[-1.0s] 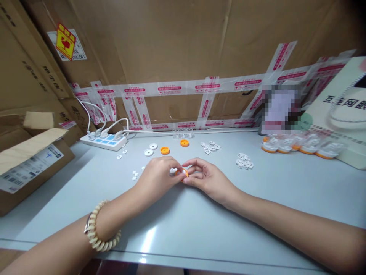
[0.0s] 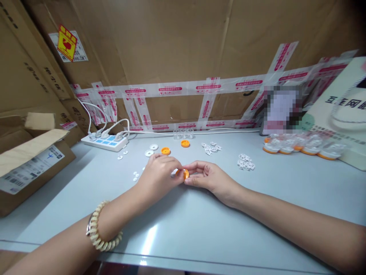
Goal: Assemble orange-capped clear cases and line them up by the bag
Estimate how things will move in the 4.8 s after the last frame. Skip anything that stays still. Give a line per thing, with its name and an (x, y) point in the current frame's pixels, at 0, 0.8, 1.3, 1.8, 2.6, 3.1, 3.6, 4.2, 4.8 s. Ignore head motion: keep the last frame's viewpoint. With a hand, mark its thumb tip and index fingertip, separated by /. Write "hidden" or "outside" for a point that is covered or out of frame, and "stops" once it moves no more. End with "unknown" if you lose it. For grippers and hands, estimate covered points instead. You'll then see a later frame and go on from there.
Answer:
orange round cap: (184, 174) (188, 172) (182, 170) (184, 172) (188, 175) (191, 167) (191, 166) (192, 169) (191, 170)
white cup-shaped case body: (174, 172) hidden hidden hidden (175, 168) (177, 165) (183, 164) (187, 166) (188, 169)
left hand: (183, 170)/(182, 174) (183, 174)/(183, 181) (184, 175)/(185, 181) (179, 169)/(185, 164) (180, 174)/(178, 169) (179, 171)/(182, 164) (185, 170)/(186, 160) (186, 173)/(190, 161) (187, 174)/(192, 165)
right hand: (183, 183)/(182, 170) (186, 180)/(184, 168) (187, 181)/(185, 170) (185, 180)/(184, 167) (186, 173)/(185, 167) (191, 164)/(189, 161) (191, 164)/(188, 159) (190, 166)/(188, 163) (193, 167)/(189, 163)

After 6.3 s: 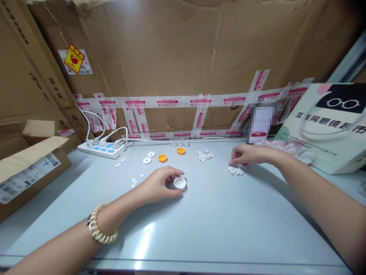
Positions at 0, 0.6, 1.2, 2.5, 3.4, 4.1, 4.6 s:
white perforated lens holder: (232, 167) (202, 151) (175, 154) (179, 172) (183, 168) (183, 169) (185, 171)
white lattice basket flap: hidden hidden (207, 154) (183, 171) (184, 168) (184, 169) (188, 172)
left hand: (182, 193)/(185, 177) (184, 176)/(184, 164) (173, 157)/(173, 157) (177, 170)/(177, 172) (181, 168)/(181, 167) (182, 168)/(180, 167) (185, 173)/(183, 167)
right hand: (229, 165)/(235, 164) (202, 149)/(204, 149) (204, 149)/(205, 150) (184, 172)/(184, 170) (185, 172)/(182, 164) (186, 173)/(180, 168) (185, 178)/(185, 168)

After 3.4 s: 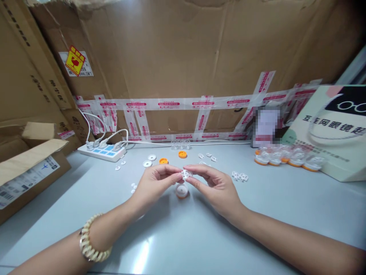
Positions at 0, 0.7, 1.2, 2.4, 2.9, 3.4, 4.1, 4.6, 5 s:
white lattice basket flap: hidden hidden hidden (210, 168) (209, 165) (195, 166) (191, 173) (189, 176) (190, 176)
left hand: (183, 175)/(183, 175) (184, 176)/(182, 175) (187, 181)/(185, 174) (180, 170)/(178, 170) (179, 172)/(177, 169) (185, 177)/(180, 175) (186, 176)/(181, 176) (186, 177)/(183, 178) (183, 179)/(182, 179)
right hand: (187, 179)/(184, 171) (189, 181)/(183, 176) (188, 186)/(187, 175) (207, 159)/(207, 155) (209, 166)/(212, 169) (198, 163)/(197, 158) (190, 177)/(186, 170) (189, 182)/(185, 174) (189, 181)/(185, 173)

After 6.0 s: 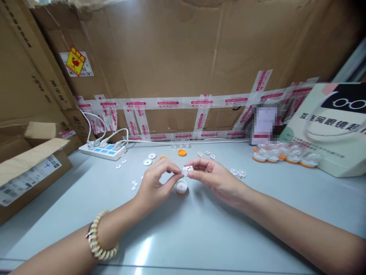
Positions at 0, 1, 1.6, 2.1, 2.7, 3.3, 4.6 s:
white cup-shaped case body: (181, 186) (183, 184) (182, 184) (183, 184) (182, 184) (181, 184) (184, 175)
white perforated lens holder: (187, 170) (182, 180) (182, 181) (182, 181) (182, 180) (182, 180) (184, 169)
clear plastic case cover: (188, 144) (188, 144) (188, 144) (188, 144) (184, 157) (183, 178) (186, 165)
left hand: (181, 174)/(181, 176) (187, 191)/(184, 181) (188, 192)/(185, 182) (187, 193)/(184, 180) (187, 194)/(181, 179) (186, 193)/(178, 178) (189, 179)/(189, 173)
right hand: (187, 175)/(186, 167) (184, 180)/(184, 181) (183, 182)/(182, 184) (187, 147)/(188, 136) (184, 159)/(185, 150) (184, 185)/(181, 178) (189, 168)/(190, 164)

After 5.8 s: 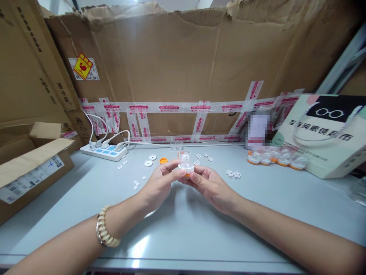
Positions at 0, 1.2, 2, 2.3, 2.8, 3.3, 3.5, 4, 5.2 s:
orange round cap: (186, 176) (252, 161) hidden hidden hidden (247, 156) stops
white cup-shaped case body: (186, 170) hidden hidden hidden hidden (248, 153) stops
clear plastic case cover: (185, 159) (235, 143) hidden hidden hidden (250, 150) stops
small white gear piece: (120, 167) (120, 167) (120, 163) (120, 162) (159, 163) (184, 178) (183, 180) (183, 180) hidden
white round disc: (148, 163) (148, 163) (148, 163) (148, 163) (148, 163) (148, 163) (151, 160) (170, 163) (183, 180)
left hand: (186, 170)/(190, 168) (185, 177)/(188, 167) (135, 147)/(137, 145) (117, 165)/(120, 164) (156, 167)/(159, 166) (183, 180)/(186, 178) (161, 163)/(160, 161) (166, 165)/(164, 161) (118, 176)/(120, 177)
right hand: (189, 173)/(179, 175) (232, 147)/(233, 141) (243, 150)/(246, 151) (240, 146)/(244, 146) (225, 146)/(224, 146) (201, 170)/(198, 169) (198, 175)/(194, 174) (194, 178)/(191, 177) (195, 178)/(192, 178)

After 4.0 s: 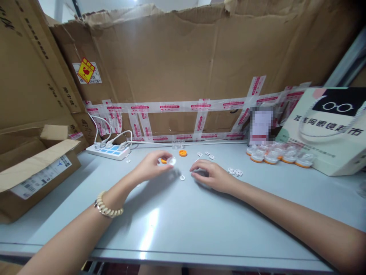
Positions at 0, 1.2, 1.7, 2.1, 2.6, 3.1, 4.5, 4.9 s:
white round disc: (171, 161) (183, 177) (183, 177) (184, 177) (186, 176) stops
small white gear piece: hidden hidden (127, 170) (168, 163) (183, 172) stops
left hand: (166, 164)/(165, 159) (121, 174)/(124, 175) (123, 173)/(123, 176) (166, 166)/(167, 167) (182, 174)/(183, 176) (181, 174)/(183, 176) (178, 178)/(189, 174) (179, 178)/(190, 175)
right hand: (194, 175)/(190, 175) (194, 175)/(192, 176) (195, 175)/(192, 176) (188, 182)/(184, 170) (185, 182)/(182, 169) (185, 182)/(183, 169) (187, 175)/(184, 174) (187, 176)/(183, 174)

